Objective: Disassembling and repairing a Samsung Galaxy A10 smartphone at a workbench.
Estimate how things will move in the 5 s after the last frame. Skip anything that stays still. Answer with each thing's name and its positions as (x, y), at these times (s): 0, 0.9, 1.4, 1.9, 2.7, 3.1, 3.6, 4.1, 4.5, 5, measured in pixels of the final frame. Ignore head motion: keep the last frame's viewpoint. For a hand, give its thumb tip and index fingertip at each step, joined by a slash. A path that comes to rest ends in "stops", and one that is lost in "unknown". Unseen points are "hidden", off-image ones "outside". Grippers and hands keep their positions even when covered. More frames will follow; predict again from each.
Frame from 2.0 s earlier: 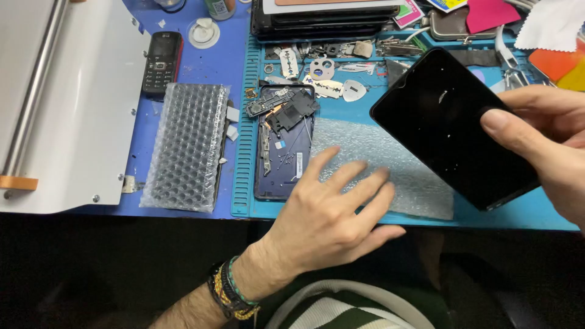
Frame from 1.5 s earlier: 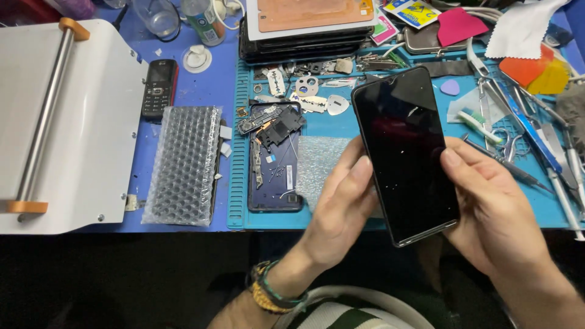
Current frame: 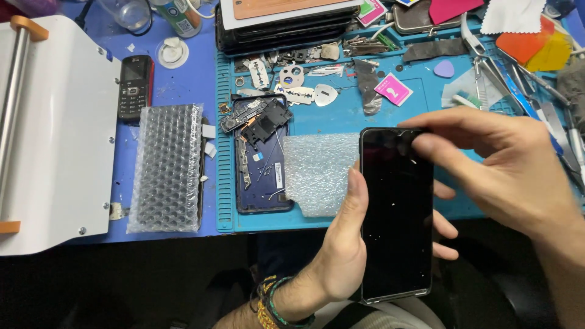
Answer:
left hand: (350, 172)/(413, 149) (331, 172)/(431, 170) (329, 170)/(426, 167) (337, 173)/(427, 168) (345, 175)/(430, 166) (341, 175)/(428, 172) (338, 174)/(432, 175) (341, 179)/(439, 182) (344, 176)/(445, 180) (347, 180)/(433, 167)
right hand: (423, 154)/(411, 130) (470, 99)/(450, 76) (418, 172)/(403, 121) (424, 151)/(410, 131) (428, 152)/(409, 129) (418, 177)/(397, 130) (420, 199)/(406, 105) (399, 178)/(386, 138) (434, 124)/(435, 91) (425, 143)/(408, 128)

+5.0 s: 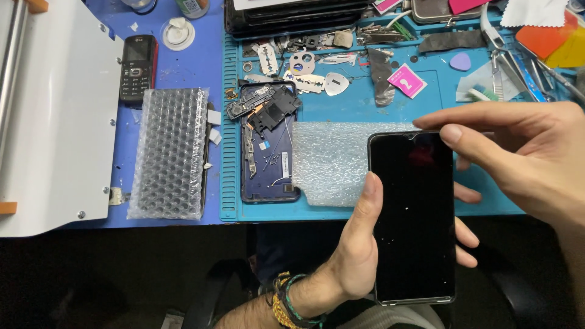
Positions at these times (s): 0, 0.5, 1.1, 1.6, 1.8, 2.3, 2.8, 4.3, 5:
black smartphone with notched screen: (412, 217) (417, 221) (415, 213) (398, 190) (393, 184) (367, 167) (362, 163) (366, 165) (367, 162)
left hand: (368, 173)/(456, 163) (369, 172)/(462, 166) (357, 163)/(469, 189) (342, 150)/(387, 121) (337, 146)/(414, 123) (303, 140)/(385, 104) (298, 141)/(377, 104) (286, 141)/(363, 91) (297, 143)/(386, 105)
right hand: (449, 138)/(431, 121) (440, 167)/(430, 122) (435, 173)/(423, 109) (436, 254)/(394, 165) (477, 293)/(406, 264) (455, 319)/(410, 257) (411, 270)/(403, 185) (410, 205)/(427, 200) (450, 201)/(447, 142)

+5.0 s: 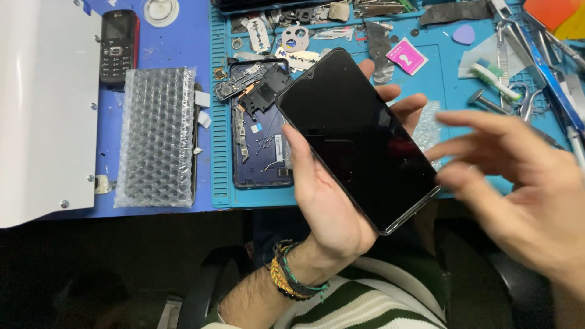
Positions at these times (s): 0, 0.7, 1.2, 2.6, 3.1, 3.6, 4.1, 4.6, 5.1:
black smartphone with notched screen: (360, 141) (367, 150) (365, 148) (369, 145) (383, 151) (381, 161) (374, 153) (377, 161) (374, 159)
left hand: (284, 122)/(380, 76) (294, 126)/(383, 80) (289, 133)/(395, 95) (293, 121)/(389, 75) (311, 116)/(395, 88) (303, 119)/(414, 106) (305, 114)/(393, 93) (309, 118)/(399, 96) (306, 118)/(413, 96)
right hand: (448, 180)/(446, 117) (510, 105)/(514, 75) (458, 144)/(478, 92) (454, 175)/(437, 123) (433, 190)/(433, 188) (536, 89)/(507, 62) (433, 316)/(355, 236) (505, 251)/(508, 307) (522, 313)/(477, 290)

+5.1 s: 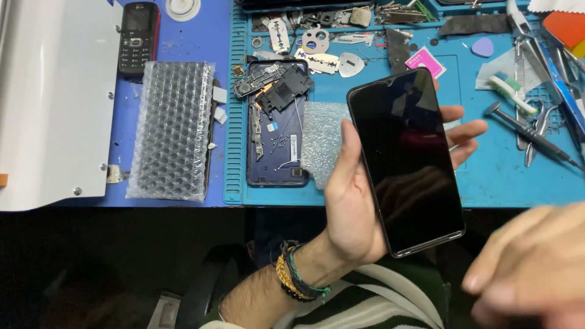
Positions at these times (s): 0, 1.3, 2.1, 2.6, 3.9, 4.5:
black smartphone with notched screen: (406, 162) (480, 158) (450, 177) (459, 192) (461, 162) (456, 149)
left hand: (341, 115)/(450, 102) (472, 197)/(439, 84) (448, 163)/(455, 144) (449, 183)/(455, 150) (449, 160)/(443, 119) (464, 154)/(444, 86)
right hand: (560, 326)/(509, 300) (491, 193)/(491, 163) (460, 214)/(451, 168) (548, 109)/(517, 117) (496, 176)/(492, 153) (505, 154)/(497, 142)

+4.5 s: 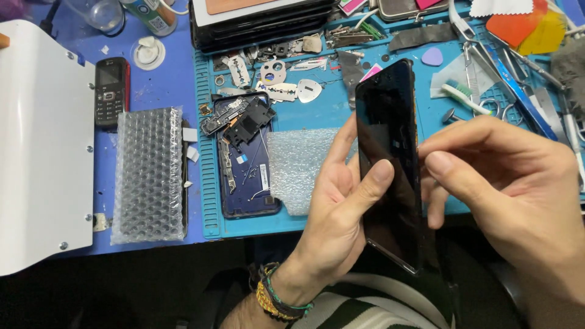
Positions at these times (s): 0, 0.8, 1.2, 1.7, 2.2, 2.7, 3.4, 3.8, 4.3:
left hand: (387, 173)/(372, 108) (398, 180)/(359, 100) (398, 178)/(360, 100) (399, 178)/(362, 98) (399, 176)/(360, 94) (397, 177)/(358, 95) (386, 173)/(344, 94) (380, 172)/(337, 96) (385, 172)/(343, 97)
right hand: (435, 163)/(427, 152) (446, 160)/(448, 174) (442, 156)/(448, 169) (447, 156)/(452, 166) (448, 153)/(451, 161) (448, 152)/(448, 163) (448, 142)/(447, 157) (446, 136)/(447, 151) (447, 138)/(445, 152)

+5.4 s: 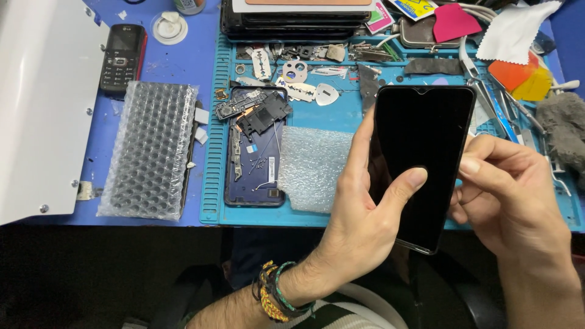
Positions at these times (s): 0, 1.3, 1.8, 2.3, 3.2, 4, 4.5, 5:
left hand: (417, 178)/(387, 104) (428, 180)/(401, 101) (424, 181)/(391, 99) stops
right hand: (467, 161)/(464, 172) (471, 171)/(469, 181) (470, 171)/(470, 181) (472, 173)/(471, 183) (477, 167)/(475, 182) (475, 167)/(475, 179) stops

